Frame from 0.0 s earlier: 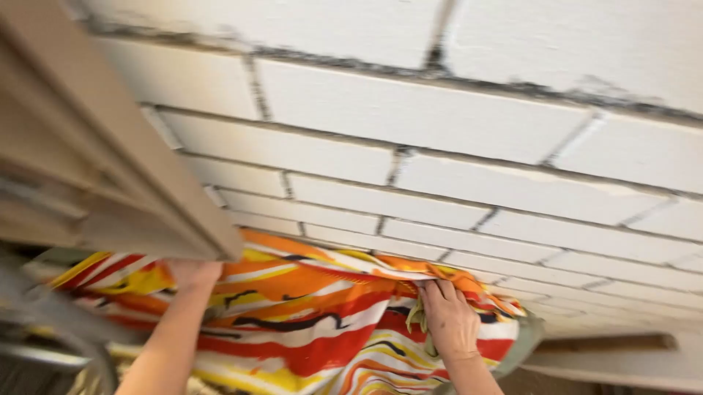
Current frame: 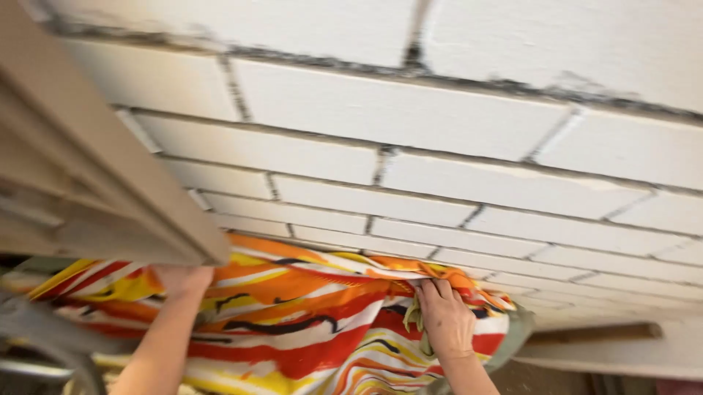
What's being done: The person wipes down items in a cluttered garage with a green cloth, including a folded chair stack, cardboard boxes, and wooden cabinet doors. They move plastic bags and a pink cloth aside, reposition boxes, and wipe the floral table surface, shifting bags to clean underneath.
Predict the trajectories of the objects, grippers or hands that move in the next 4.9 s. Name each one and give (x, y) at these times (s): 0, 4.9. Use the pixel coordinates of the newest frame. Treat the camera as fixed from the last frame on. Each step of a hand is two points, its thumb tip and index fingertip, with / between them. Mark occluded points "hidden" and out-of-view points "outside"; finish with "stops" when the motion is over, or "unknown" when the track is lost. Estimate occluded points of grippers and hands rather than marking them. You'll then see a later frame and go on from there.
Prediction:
green cloth: (415, 317) outside
left hand: (183, 221)/(183, 211) outside
right hand: (421, 288)/(429, 288) outside

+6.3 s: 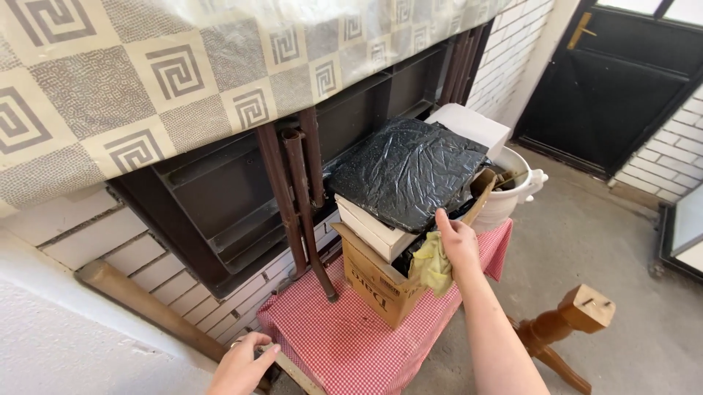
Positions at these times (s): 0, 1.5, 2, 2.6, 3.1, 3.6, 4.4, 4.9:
green cloth: (432, 263) (453, 341) (443, 315) outside outside outside hidden hidden
plain black plastic bag: (406, 172) (384, 238) (314, 307) outside outside hidden hidden hidden
left hand: (279, 345)/(271, 343) (353, 263)/(346, 262) (260, 341)/(257, 335) outside outside unknown
right hand: (438, 211)/(440, 226) (457, 274)/(425, 294) (474, 281)/(451, 283) outside outside outside unknown

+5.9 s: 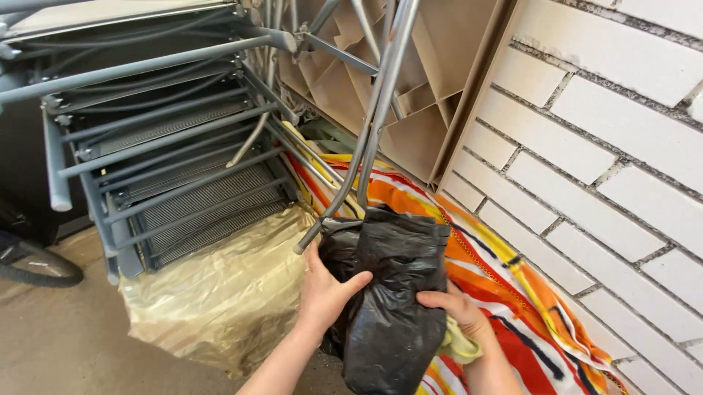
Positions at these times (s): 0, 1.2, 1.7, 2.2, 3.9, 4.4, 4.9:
green cloth: (458, 342) (459, 316) (483, 310) (478, 309) hidden hidden hidden
plain black plastic bag: (390, 296) (431, 238) (422, 233) (419, 235) hidden hidden hidden
left hand: (369, 272)/(311, 239) (418, 232)/(424, 243) (437, 251)/(424, 205) (425, 262)/(412, 217) outside unknown
right hand: (415, 294)/(411, 262) (450, 275)/(459, 257) (448, 284)/(444, 264) (440, 287)/(437, 272) unknown

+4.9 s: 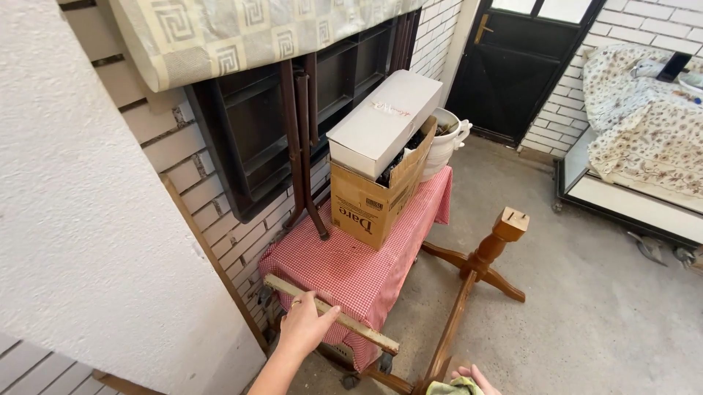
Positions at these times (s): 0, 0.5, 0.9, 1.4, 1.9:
green cloth: (453, 387) (438, 309) (419, 232) (410, 205) (415, 228)
brown cardboard box printed Dare: (379, 200) (379, 200) (379, 200) (381, 202) (380, 220)
left hand: (341, 306)/(316, 293) (333, 257)/(308, 255) (344, 222)/(322, 227) (356, 168)/(349, 183) (359, 198)/(358, 206)
right hand: (475, 363)/(457, 369) (441, 269)/(430, 278) (417, 198)/(412, 207) (394, 186)/(388, 184) (398, 202)/(400, 206)

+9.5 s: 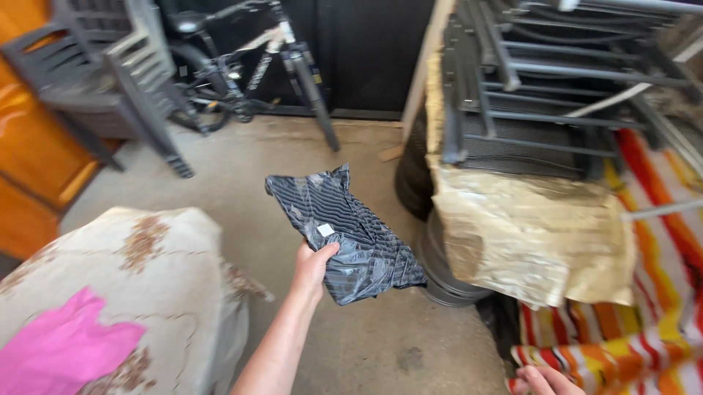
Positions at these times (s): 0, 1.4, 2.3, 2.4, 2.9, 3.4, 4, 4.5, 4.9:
green cloth: hidden (526, 272) (512, 242) (511, 242) (516, 241) (542, 271) (576, 366) outside outside
black striped plastic bag with white label: (343, 236) (528, 197) (543, 189) (545, 187) (544, 192) (543, 195) (565, 195) (565, 195) hidden
left hand: (336, 246)/(329, 230) (519, 179)/(526, 175) (525, 178)/(525, 168) (540, 185)/(544, 168) (551, 205)/(554, 186) (545, 201)/(547, 182) (556, 226)/(546, 206) outside/(638, 368) outside
right hand: (528, 372)/(516, 376) (535, 237)/(531, 244) (533, 217)/(546, 242) (532, 216)/(544, 242) (534, 217)/(533, 233) (566, 251)/(558, 259) (625, 361)/(608, 361) outside outside

